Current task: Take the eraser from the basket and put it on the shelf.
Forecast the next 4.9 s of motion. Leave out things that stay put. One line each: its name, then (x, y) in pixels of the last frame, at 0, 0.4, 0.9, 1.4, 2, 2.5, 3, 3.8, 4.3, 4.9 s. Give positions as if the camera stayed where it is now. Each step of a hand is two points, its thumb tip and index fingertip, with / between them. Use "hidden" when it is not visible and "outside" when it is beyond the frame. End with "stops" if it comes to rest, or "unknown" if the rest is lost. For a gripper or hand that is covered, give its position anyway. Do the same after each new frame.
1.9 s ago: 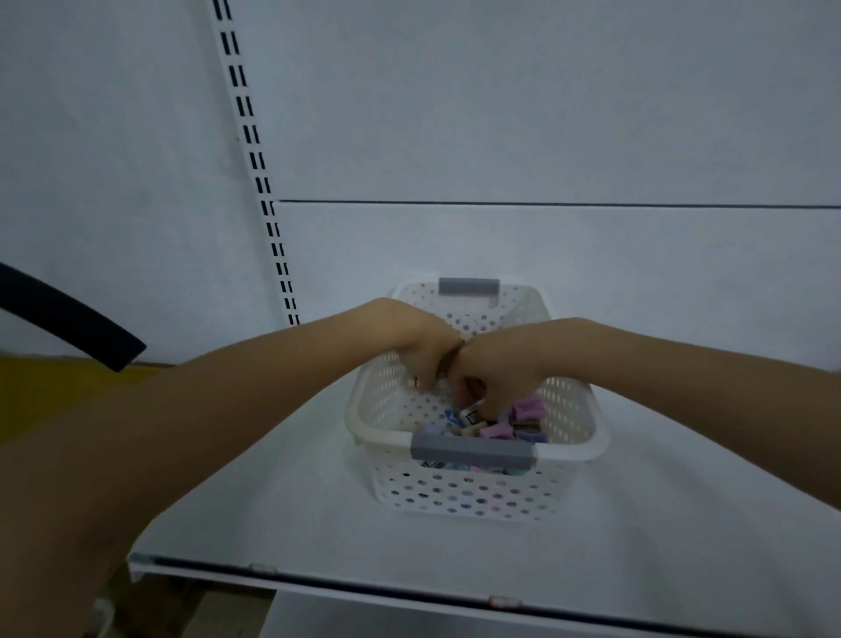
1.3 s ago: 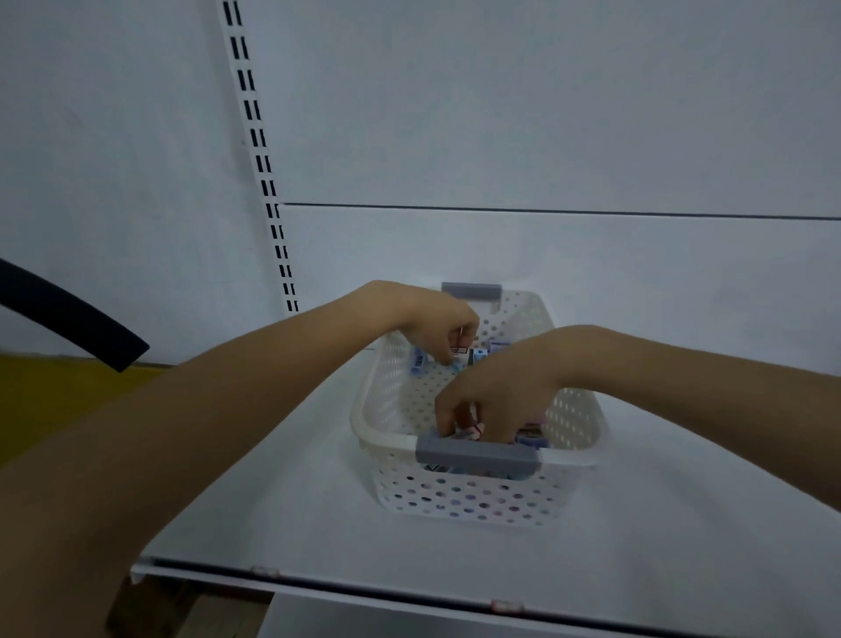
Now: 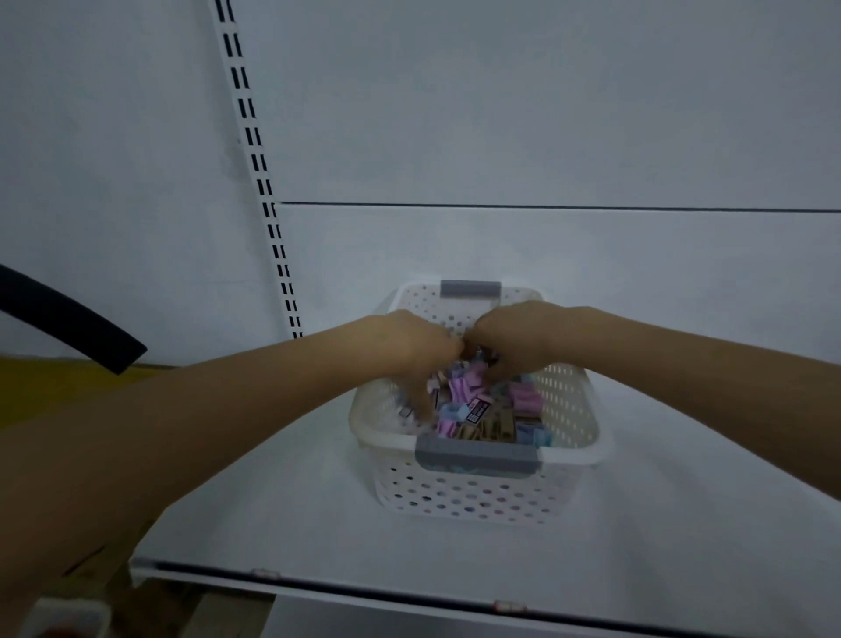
small bunch of white erasers: hidden hidden hidden (445, 386) (418, 309) (413, 292) (412, 247) outside outside hidden
small bunch of white erasers: hidden hidden hidden (496, 335) (467, 308) (426, 369) (448, 325) outside outside hidden
left hand: (434, 422)/(453, 351) (421, 412)/(428, 362) (443, 407)/(433, 372) (451, 411)/(456, 383) (439, 324)/(448, 309) (432, 305)/(437, 290) (424, 265)/(433, 249) outside outside outside
right hand: (477, 385)/(462, 356) (485, 386)/(468, 381) (484, 414)/(474, 410) (500, 338)/(496, 334) (473, 320)/(465, 312) (429, 381)/(432, 367) (457, 332)/(447, 309) outside outside outside

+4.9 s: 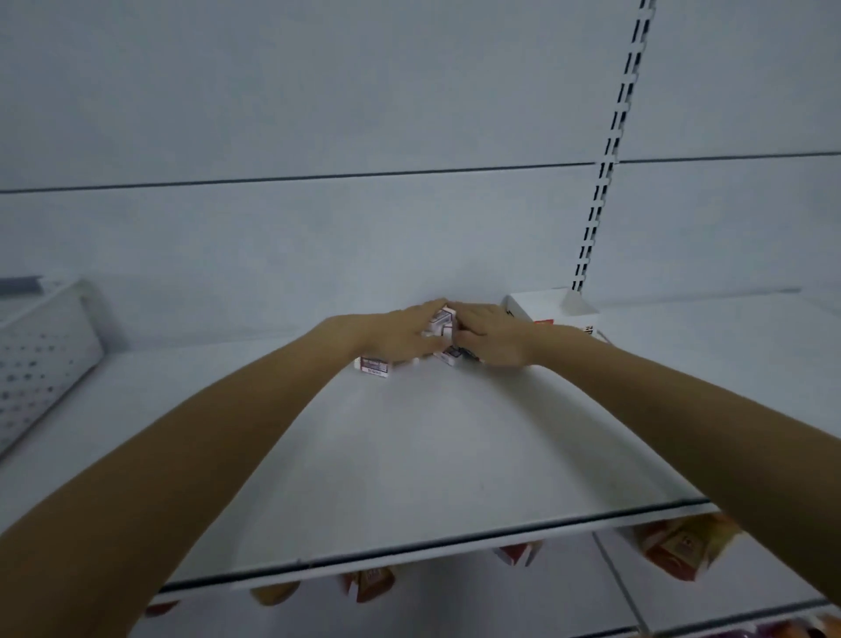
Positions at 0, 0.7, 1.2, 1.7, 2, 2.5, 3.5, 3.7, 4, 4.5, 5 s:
pile of white erasers: (442, 333) (440, 362) (446, 357) (461, 384) (461, 384) hidden hidden hidden hidden hidden hidden
white eraser with printed sleeve: hidden hidden hidden hidden hidden hidden hidden outside (0, 363) (17, 365) (4, 326)
left hand: (454, 345)/(453, 310) (455, 378)/(416, 336) (445, 364)/(402, 348) (398, 286)/(395, 268) (263, 326)/(271, 295) outside outside outside/(7, 350) outside outside/(14, 358) outside
right hand: (455, 333)/(448, 321) (444, 377)/(438, 331) (451, 377)/(446, 361) (420, 374)/(394, 362) (302, 399)/(275, 382) outside outside/(2, 332) (2, 348)/(10, 343) (2, 348)/(10, 346) (12, 342)/(17, 341) (30, 330)/(21, 356)

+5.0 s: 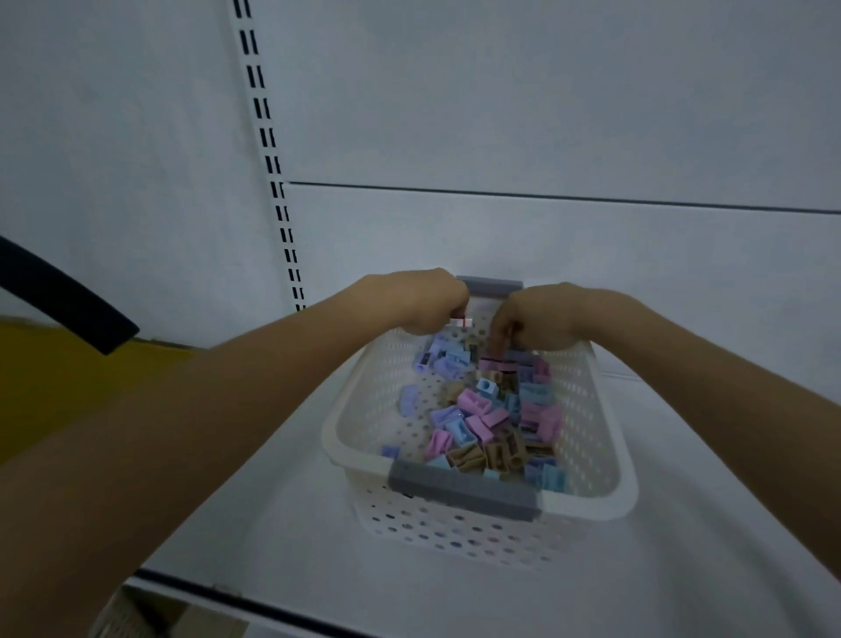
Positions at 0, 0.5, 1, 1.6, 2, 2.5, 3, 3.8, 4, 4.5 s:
white eraser with printed sleeve: (460, 322) (472, 306) (475, 303) (473, 307) (471, 309) (470, 306) (470, 309) (472, 307) (472, 305) (475, 300)
white eraser with printed sleeve: hidden hidden hidden (453, 413) (453, 413) (453, 413) (453, 413) (453, 413) (453, 413) (428, 415)
left hand: (444, 308)/(449, 314) (459, 295)/(467, 293) (461, 294)/(472, 291) (458, 299)/(465, 298) (459, 302)/(465, 300) (460, 299)/(468, 298) (456, 301)/(464, 300) (460, 298)/(468, 296) (458, 297)/(466, 297) (465, 297)/(471, 289)
right hand: (512, 337)/(488, 359) (479, 423)/(443, 389) (459, 484)/(390, 459) (465, 420)/(417, 415) (485, 452)/(427, 417) (518, 483)/(440, 376) (440, 447)/(435, 444) (512, 452)/(452, 352) (467, 452)/(422, 364) (426, 406)/(453, 403)

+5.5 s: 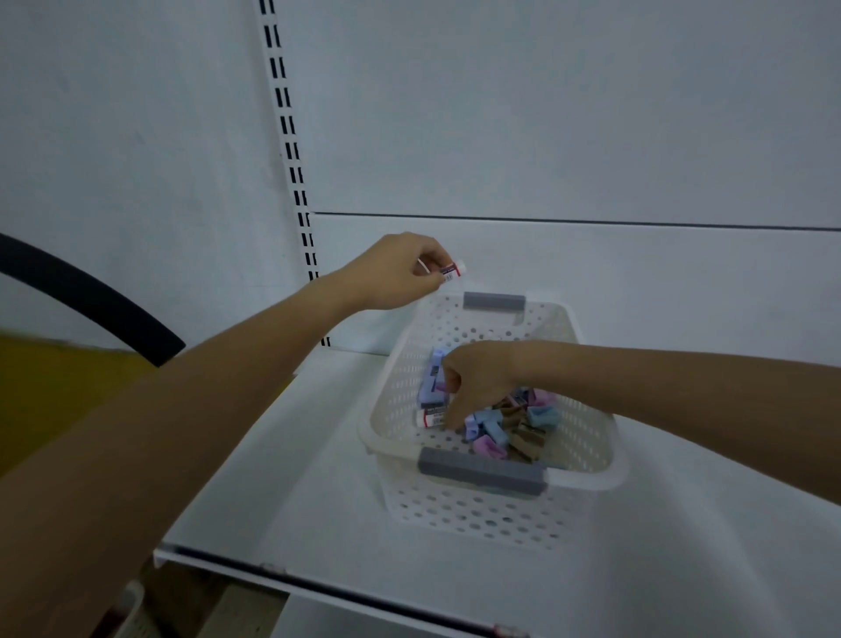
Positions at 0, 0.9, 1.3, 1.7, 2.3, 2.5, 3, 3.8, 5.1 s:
white eraser with printed sleeve: (451, 271) (520, 422) (512, 398) (525, 403) (484, 375) (482, 374) hidden hidden outside
white eraser with printed sleeve: (431, 418) (522, 329) (523, 331) (524, 333) (525, 331) (524, 327) (523, 330) (518, 329) outside
left hand: (445, 272)/(453, 264) (524, 462)/(522, 423) (524, 452)/(522, 402) (554, 455)/(526, 399) (482, 436)/(503, 356) (513, 434)/(506, 363) (500, 464)/(504, 388) (471, 439)/(485, 365) outside
right hand: (440, 416)/(465, 406) (514, 342)/(527, 317) (514, 348)/(524, 317) (514, 350)/(524, 318) (513, 349)/(524, 316) (513, 341)/(526, 311) (515, 341)/(529, 311) (510, 341)/(525, 312) outside

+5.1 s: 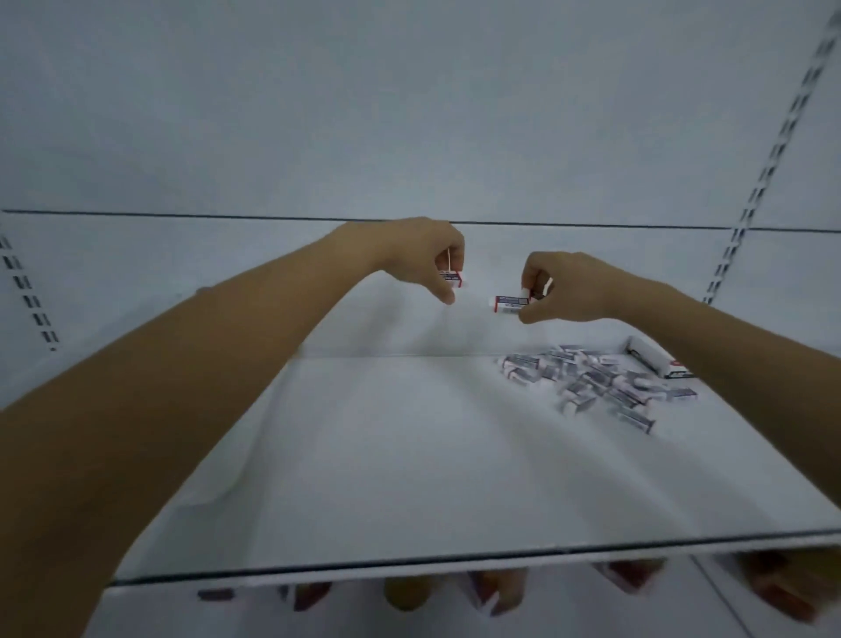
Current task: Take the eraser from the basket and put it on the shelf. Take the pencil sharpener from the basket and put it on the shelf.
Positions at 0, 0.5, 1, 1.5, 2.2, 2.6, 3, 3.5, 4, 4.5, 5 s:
pile of white erasers: (594, 381) (594, 381) (581, 387) (587, 398) (485, 366) stops
white eraser with printed sleeve: (451, 279) (553, 374) hidden hidden hidden hidden hidden hidden hidden hidden hidden
white eraser with printed sleeve: (511, 304) (607, 366) hidden hidden hidden hidden hidden hidden hidden hidden hidden
pink and purple pencil sharpeners: hidden hidden hidden hidden hidden hidden hidden (209, 373) (212, 372) (191, 354) (189, 318)
left hand: (459, 292)/(459, 265) (559, 389)/(552, 366) (552, 385)/(550, 357) (564, 381)/(538, 346) (220, 243)/(232, 240) (179, 394)/(206, 326) (193, 426)/(227, 351) (194, 410)/(229, 355) (194, 396)/(228, 364) (188, 359)/(198, 351) (187, 328)/(198, 317)
right hand: (514, 315)/(523, 292) (597, 379)/(586, 358) (588, 383)/(566, 359) (581, 359)/(557, 347) (294, 314)/(285, 295) (207, 423)/(231, 389) (223, 418)/(234, 362) (219, 412)/(219, 374) (211, 399)/(226, 376) (213, 383)/(217, 375) (223, 437)/(184, 385)

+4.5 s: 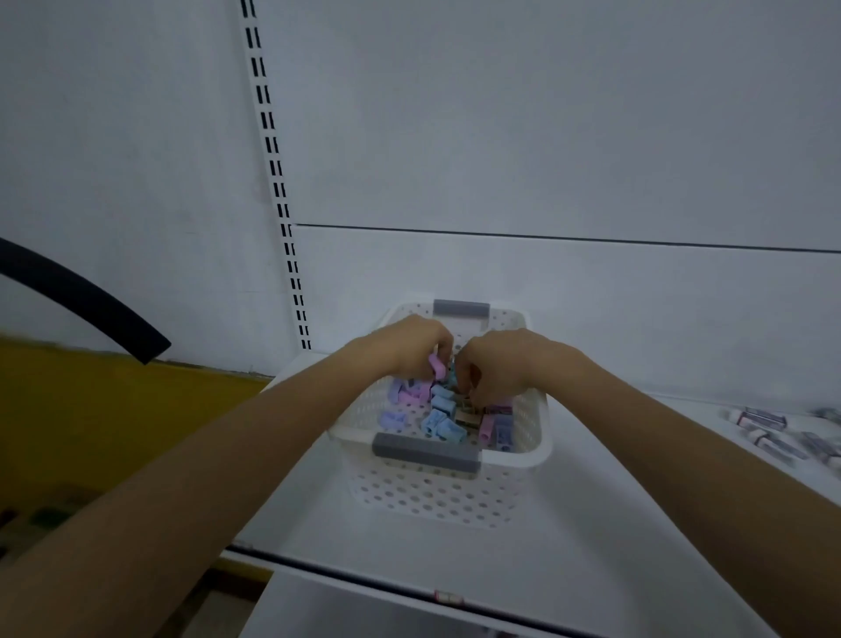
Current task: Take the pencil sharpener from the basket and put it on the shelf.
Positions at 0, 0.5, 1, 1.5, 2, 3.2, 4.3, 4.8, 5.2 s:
pink and purple pencil sharpeners: (436, 364) (437, 330) (438, 334) (439, 334) (438, 312) outside outside outside outside
blue and brown pencil sharpeners: hidden hidden (464, 401) (452, 411) (471, 330) outside outside outside outside
left hand: (433, 370)/(442, 363) (436, 340)/(443, 330) (438, 343)/(447, 334) (439, 342)/(446, 333) (442, 324)/(444, 312) outside outside outside outside
right hand: (464, 399)/(458, 389) (479, 457)/(427, 393) (480, 446)/(443, 403) (461, 438)/(437, 418) (471, 348)/(451, 330) outside outside outside outside

